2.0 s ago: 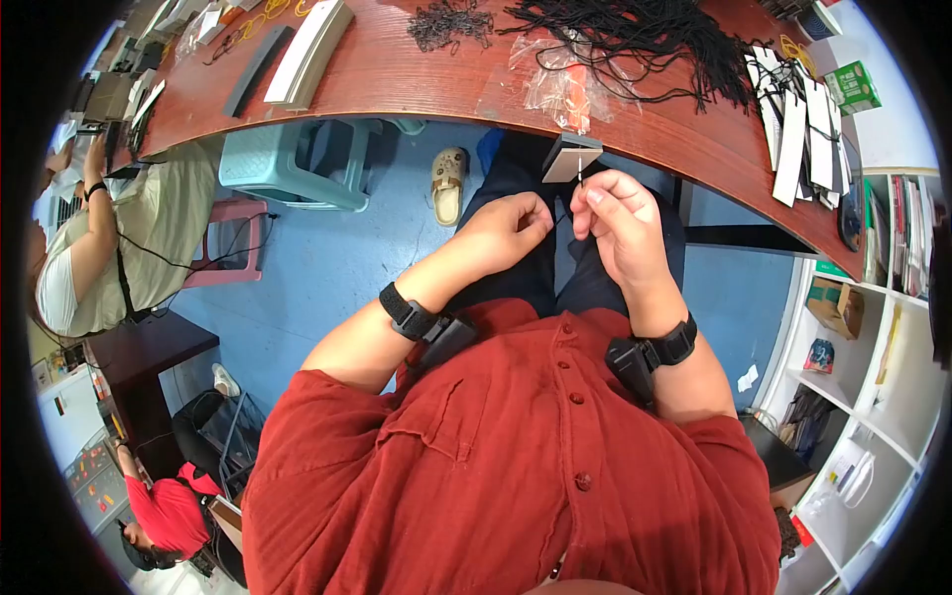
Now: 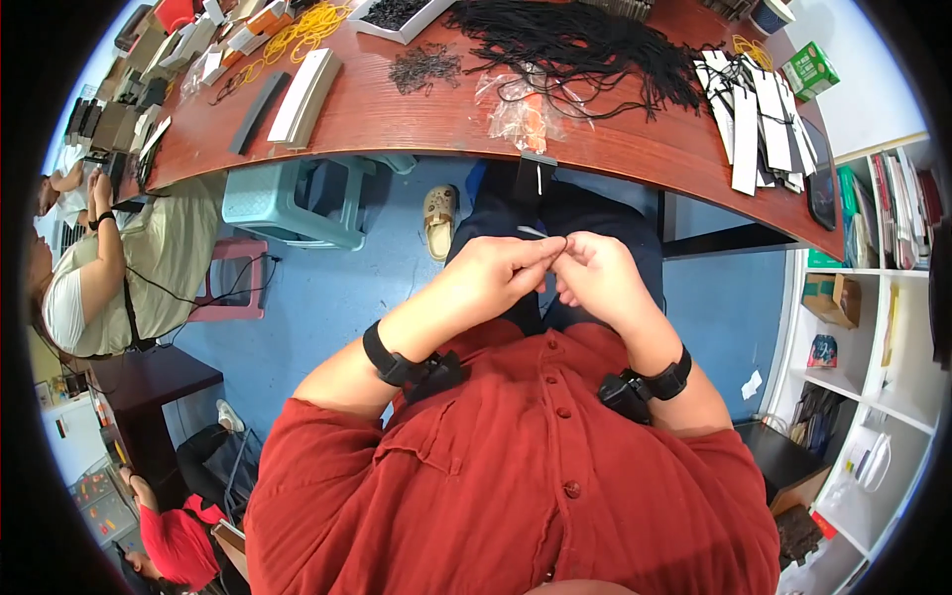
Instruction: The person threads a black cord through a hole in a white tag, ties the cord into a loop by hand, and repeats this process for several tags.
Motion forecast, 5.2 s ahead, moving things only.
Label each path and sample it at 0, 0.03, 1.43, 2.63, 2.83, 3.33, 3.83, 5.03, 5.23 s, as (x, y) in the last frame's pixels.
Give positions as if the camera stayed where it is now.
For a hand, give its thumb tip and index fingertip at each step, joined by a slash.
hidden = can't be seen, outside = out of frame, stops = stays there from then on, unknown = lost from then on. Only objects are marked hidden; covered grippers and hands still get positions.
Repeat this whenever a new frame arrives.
white paper tag: (533, 234) (514, 233) (798, 93) hidden hidden hidden hidden hidden hidden
stack of black tags: (259, 112) (259, 112) hidden (340, 74) (354, 77) (495, 168) (535, 206) (539, 170) (539, 170)
white paper tag: hidden hidden hidden hidden hidden hidden hidden (307, 75) (336, 81)
left hand: (545, 262)/(563, 242) (544, 264)/(560, 242) (290, 89)/(293, 75) (366, 78)/(346, 61) (391, 91)/(368, 68) (503, 194)/(475, 134) (530, 223)/(526, 197) (316, 89)/(294, 75) (368, 116)/(349, 111)
right hand: (550, 252)/(551, 265) (550, 255)/(551, 267) (795, 113)/(807, 94) (708, 192)/(711, 156) (660, 194)/(656, 171) (494, 203)/(514, 162) (547, 231)/(544, 209) (553, 257)/(558, 261) (556, 252)/(557, 253)

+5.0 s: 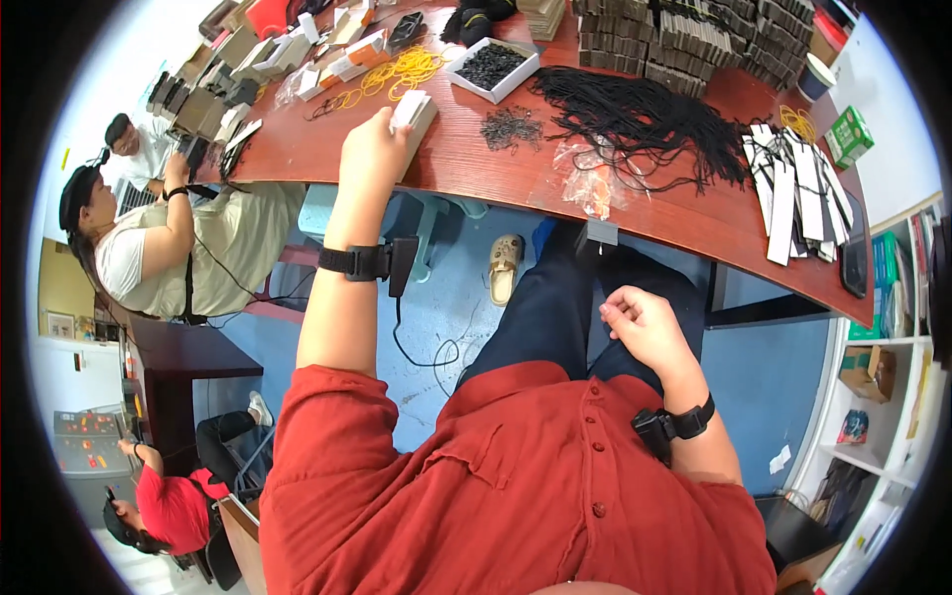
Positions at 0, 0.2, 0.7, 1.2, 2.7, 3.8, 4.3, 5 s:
white paper tag: (405, 113) (437, 127) (597, 268) (604, 263) (597, 251) stops
black cord: hidden hidden hidden hidden (641, 241) (611, 286) (613, 279) (613, 275)
left hand: (413, 128)/(393, 111) (461, 163)/(445, 156) (590, 271)/(594, 272) (594, 264)/(599, 270) (522, 176)/(543, 185) (608, 275)/(614, 275) (572, 214)/(568, 203) (595, 264)/(597, 257)
right hand: (605, 310)/(609, 314) (609, 305)/(609, 307) (604, 261)/(612, 260) (608, 264)/(618, 263) (792, 274)/(765, 300) (629, 297)/(609, 310) (623, 281)/(612, 284) (618, 283)/(622, 287)

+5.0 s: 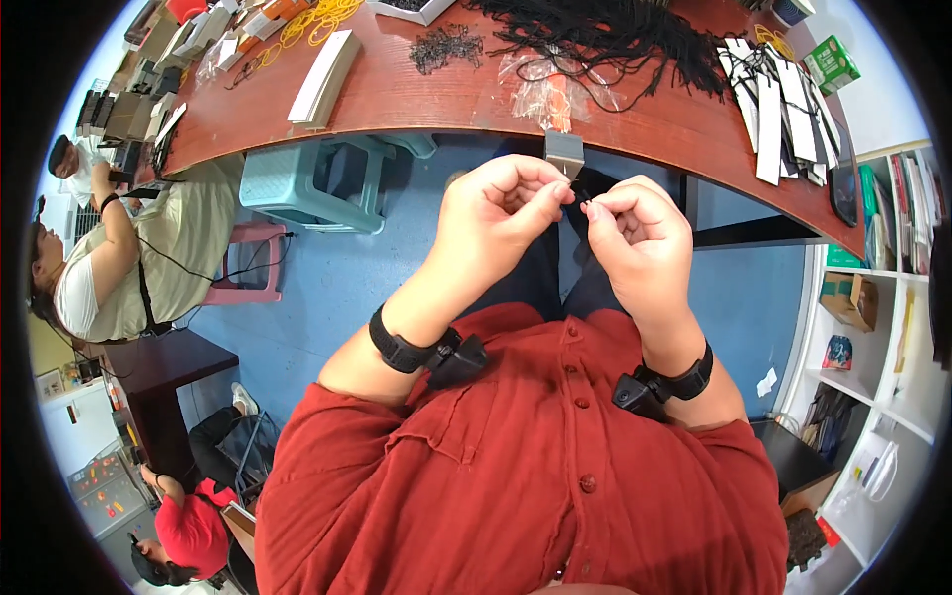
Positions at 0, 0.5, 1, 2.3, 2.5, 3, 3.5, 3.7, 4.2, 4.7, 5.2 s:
black cord: (582, 199) (588, 200) (586, 202) (576, 221) (573, 201) (566, 230) (565, 216) (564, 244) (556, 233) (562, 225) (565, 218)
left hand: (559, 189)/(561, 180) (567, 210)/(558, 198) (568, 215)/(556, 210) (567, 207)/(571, 196) (567, 208)/(575, 198) (571, 218)/(575, 218) (554, 194)/(559, 199) (573, 227)/(575, 235) (566, 231)/(564, 245) (556, 226)/(552, 225) (558, 220)/(553, 217)
right hand: (589, 209)/(595, 213) (594, 215)/(604, 223) (594, 215)/(606, 226) (579, 218)/(580, 217) (579, 207)/(572, 212) (576, 219)/(583, 214) (588, 230)/(595, 227) (571, 220)/(575, 218) (570, 241)/(564, 228) (567, 225)/(574, 221) (568, 223)/(571, 219)

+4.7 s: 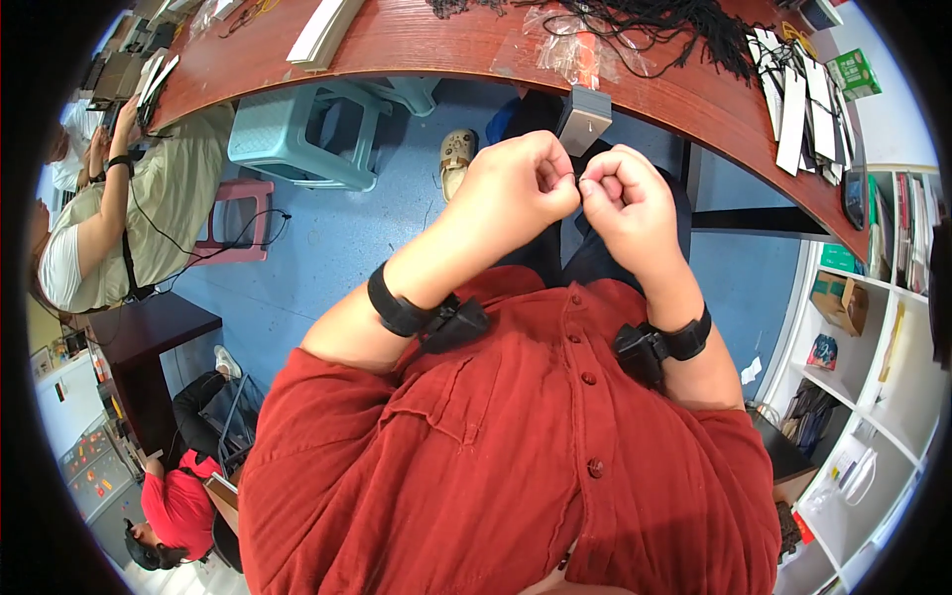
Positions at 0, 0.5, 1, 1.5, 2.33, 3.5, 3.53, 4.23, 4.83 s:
black cord: (579, 186) (582, 179) (575, 163) (603, 181) (580, 181) (574, 195) (574, 195) (587, 167) (592, 138)
left hand: (572, 187)/(567, 186) (575, 181)/(569, 178) (566, 161)/(564, 153) (574, 183)/(571, 174) (569, 162)/(571, 164) (546, 208)/(544, 204) (549, 214)/(549, 208) (563, 211)/(561, 207) (556, 173)/(576, 117)
right hand: (584, 186)/(592, 184) (585, 184)/(588, 181) (599, 183)/(582, 167) (587, 183)/(590, 176) (605, 179)/(598, 177) (637, 159)/(619, 170) (626, 153)/(609, 162) (597, 142)/(619, 142) (603, 161)/(609, 130)

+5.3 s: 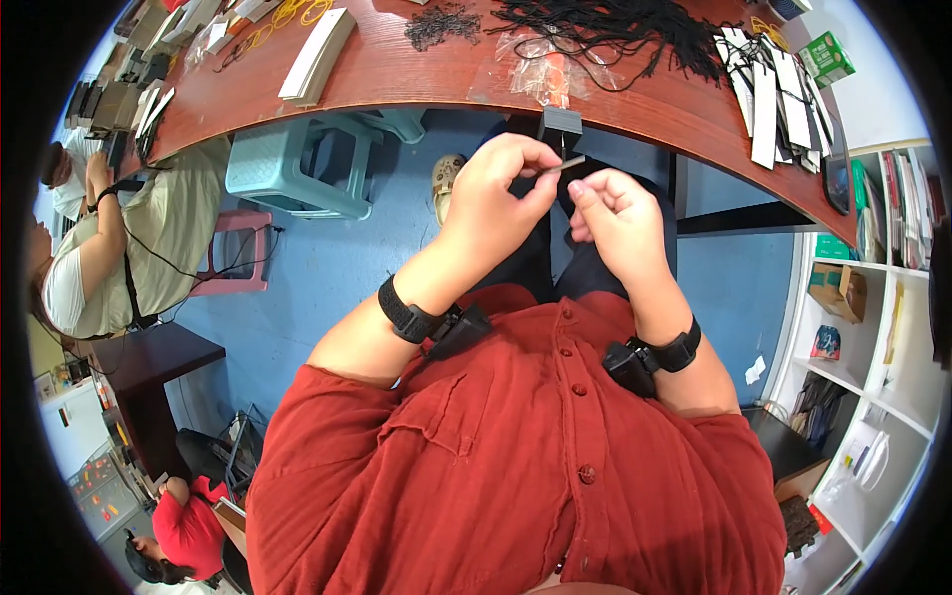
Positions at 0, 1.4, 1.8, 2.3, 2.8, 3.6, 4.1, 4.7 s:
white paper tag: (567, 165) (570, 247) (677, 196) (783, 87) hidden hidden hidden hidden
white paper tag: hidden hidden hidden (317, 36) (564, 183) (562, 164) (561, 149) (561, 149)
black cord: hidden hidden hidden hidden hidden (596, 81) (589, 124) (593, 188)
left hand: (551, 175)/(550, 160) (571, 225)/(561, 226) (510, 115)/(507, 117) (318, 48)/(297, 33) (553, 182)/(552, 181) (579, 134)/(597, 145) (449, 64)/(474, 59) (543, 168)/(554, 167)
right hand: (581, 182)/(578, 185) (581, 212)/(569, 230) (653, 192)/(679, 195) (771, 90)/(788, 71) (575, 168)/(580, 163) (637, 107)/(642, 104) (738, 216)/(730, 240) (676, 195)/(642, 214)

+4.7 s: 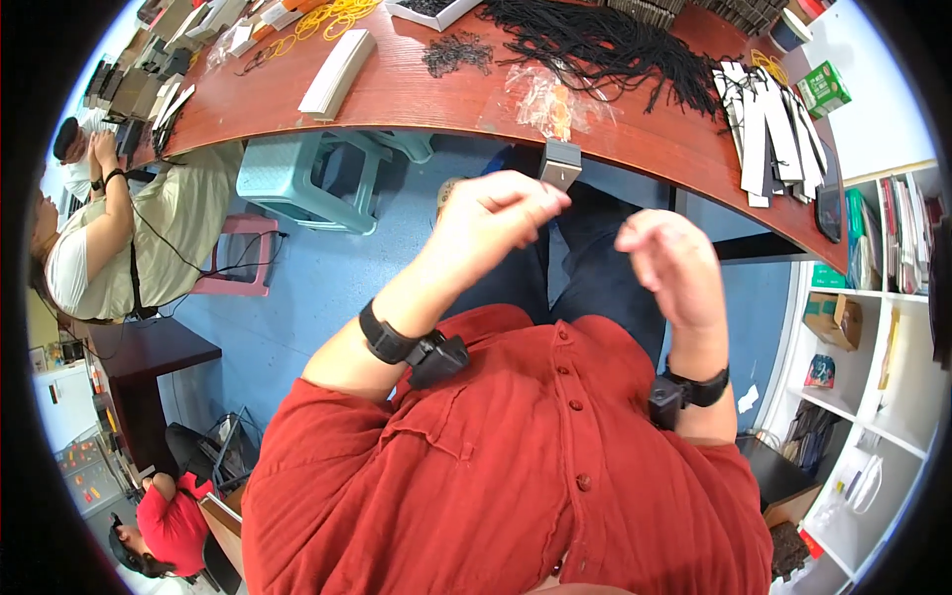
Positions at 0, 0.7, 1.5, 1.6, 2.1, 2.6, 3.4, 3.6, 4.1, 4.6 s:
black cord: (588, 216) (573, 215) (560, 250) (560, 249) (568, 228) (579, 203) (578, 197) (578, 197) (568, 204) (565, 199)
left hand: (542, 196)/(553, 195) (569, 227)/(580, 218) (481, 77)/(475, 72) (478, 71)/(475, 62) (434, 42)/(435, 37) (519, 152)/(497, 138) (554, 197)/(529, 201) (553, 199)/(530, 204) (556, 203)/(560, 184) (556, 204)/(564, 192)
right hand: (665, 223)/(633, 241) (601, 209)/(575, 213) (567, 251)/(563, 262) (568, 255)/(564, 266) (691, 334)/(675, 336) (581, 213)/(577, 222) (583, 208)/(574, 219) (584, 203)/(575, 213) (572, 213)/(576, 213) (566, 213)/(569, 214)

